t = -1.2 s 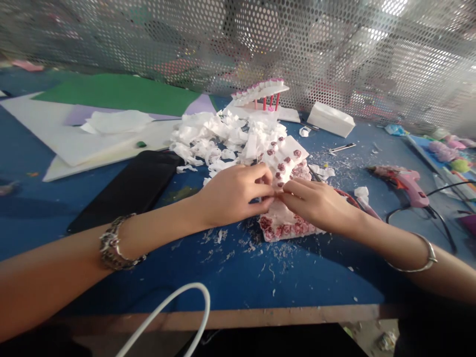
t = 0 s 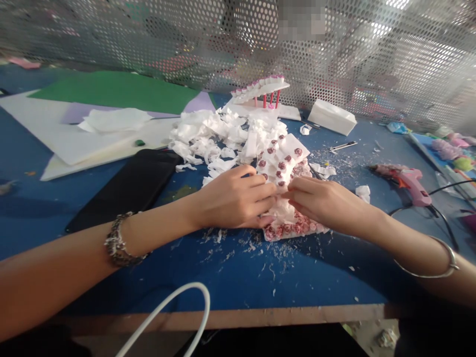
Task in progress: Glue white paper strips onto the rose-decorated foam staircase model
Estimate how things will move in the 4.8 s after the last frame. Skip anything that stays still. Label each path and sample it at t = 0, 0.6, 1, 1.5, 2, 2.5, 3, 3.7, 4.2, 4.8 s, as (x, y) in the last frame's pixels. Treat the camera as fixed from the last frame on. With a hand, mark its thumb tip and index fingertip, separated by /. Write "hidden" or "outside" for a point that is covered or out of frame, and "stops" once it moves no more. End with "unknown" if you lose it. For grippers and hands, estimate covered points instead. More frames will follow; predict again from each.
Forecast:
left hand: (273, 214)/(272, 201) (272, 215)/(276, 200) (273, 215)/(269, 203) (272, 207)/(274, 201) (277, 223)/(279, 209) (277, 223)/(282, 208) (272, 220)/(275, 203) (262, 193)/(272, 187) (265, 194)/(269, 194) (270, 206)/(272, 198)
right hand: (297, 201)/(293, 202) (294, 196)/(292, 199) (294, 196)/(295, 201) (294, 203)/(288, 204) (304, 203)/(293, 204) (307, 207)/(298, 210) (300, 213)/(299, 212) (289, 202)/(276, 193) (287, 205)/(273, 199) (301, 194)/(283, 191)

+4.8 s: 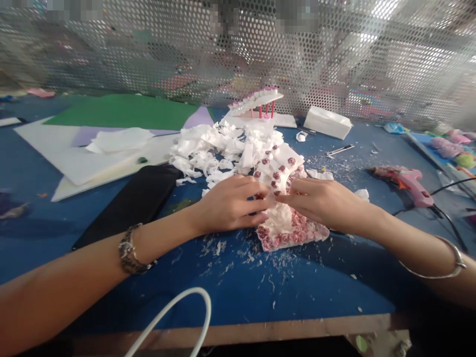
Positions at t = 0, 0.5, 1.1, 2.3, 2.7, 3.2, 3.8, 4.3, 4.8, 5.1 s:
rose-decorated foam staircase model: (286, 196) (285, 195) (290, 200) (283, 200) (295, 210) (287, 207) stops
left hand: (267, 216)/(269, 207) (266, 218)/(268, 205) (269, 211)/(267, 161) (267, 171)/(271, 105) (286, 195)/(290, 151) (267, 225)/(272, 162) (264, 213)/(268, 214) (256, 231)/(266, 228) (259, 258)/(271, 226) (255, 260)/(271, 222)
right hand: (297, 202)/(280, 199) (291, 214)/(283, 215) (317, 174)/(312, 176) (324, 173)/(310, 129) (324, 157)/(321, 151) (310, 192)/(297, 161) stops

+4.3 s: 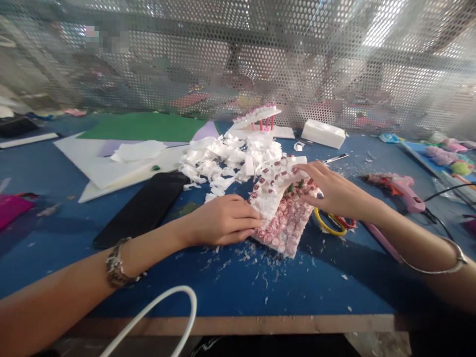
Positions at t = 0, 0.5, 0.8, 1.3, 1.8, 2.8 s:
left hand: (252, 232)/(262, 229) (254, 257)/(267, 228) (249, 256)/(266, 224) (255, 250)/(266, 220) (259, 232)/(273, 208) (264, 235)/(273, 212)

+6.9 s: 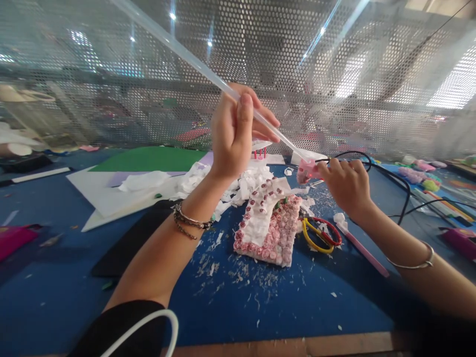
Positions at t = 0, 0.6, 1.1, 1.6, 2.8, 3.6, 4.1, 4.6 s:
pink hot glue gun: (310, 172) (311, 171) (318, 168) (317, 167) (319, 169) (319, 172) (335, 163) (339, 159)
long translucent glue stick: (211, 76) (252, 67) (297, 66) (317, 66) (363, 74) (365, 80) (392, 76) (395, 81)
left hand: (242, 98)/(255, 111) (267, 78)/(275, 95) (314, 65)/(303, 93) (332, 109)/(317, 120) (357, 114)/(324, 129) (334, 130)/(325, 135) (301, 191)/(302, 184) (315, 199)/(303, 189)
right hand: (329, 170)/(325, 171) (330, 170)/(326, 173) (339, 166)/(334, 171) (341, 167)/(335, 169) (343, 169)/(335, 169) (338, 177)/(332, 170) (356, 167)/(354, 164) (361, 165)/(359, 162)

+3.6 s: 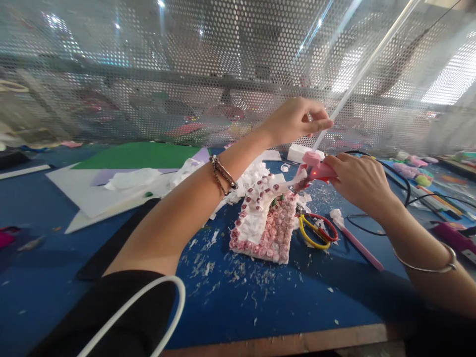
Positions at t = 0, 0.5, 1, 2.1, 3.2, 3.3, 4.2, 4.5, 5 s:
pink hot glue gun: (316, 169) (332, 159) (336, 155) (329, 161) (301, 153) (285, 163) (262, 178) (264, 178) (267, 179)
long translucent glue stick: (364, 71) (391, 69) (395, 74) (365, 92) (322, 100) (301, 107) (265, 122) (268, 124) (271, 126)
white paper strip: hidden hidden hidden hidden (232, 213) (231, 213) (218, 213) stops
left hand: (331, 125)/(322, 131) (297, 188)/(299, 180) (312, 196)/(300, 186) (224, 206)/(215, 213) (216, 222)/(211, 235) unknown
right hand: (335, 173)/(329, 166) (352, 163)/(351, 160) (358, 161)/(356, 158) (348, 166)/(347, 162) (302, 179)/(316, 154) (291, 186)/(301, 165) (282, 184)/(283, 179) (284, 185)/(285, 180) (290, 184)/(291, 182)

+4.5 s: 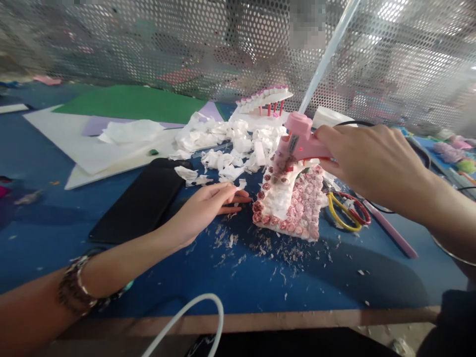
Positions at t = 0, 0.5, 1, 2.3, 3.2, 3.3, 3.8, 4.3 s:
rose-decorated foam staircase model: (290, 197) (290, 197) (297, 197) (302, 199) (303, 204) (303, 204) (303, 203) (309, 204)
pink hot glue gun: (300, 145) (305, 146) (315, 151) (340, 165) (339, 180) (339, 180) (365, 181) hidden
long translucent glue stick: (328, 55) (332, 59) (338, 66) (406, 81) (429, 135) (428, 136) (448, 146) hidden
white paper strip: (241, 184) (242, 186) (252, 198) (256, 208) (257, 212) (256, 212) (257, 211) (258, 217)
left hand: (240, 187)/(245, 197) (242, 188)/(249, 200) (251, 204)/(239, 221) (259, 213)/(238, 230) (260, 222)/(242, 239) (260, 222)/(242, 239) (260, 220)/(252, 239) (248, 216)/(234, 237)
right hand: (327, 156)/(330, 150) (339, 155)/(339, 153) (340, 168)/(350, 154) (359, 186)/(376, 179) (349, 200)/(356, 189) (350, 200)/(357, 190) (375, 202)/(385, 190) unknown

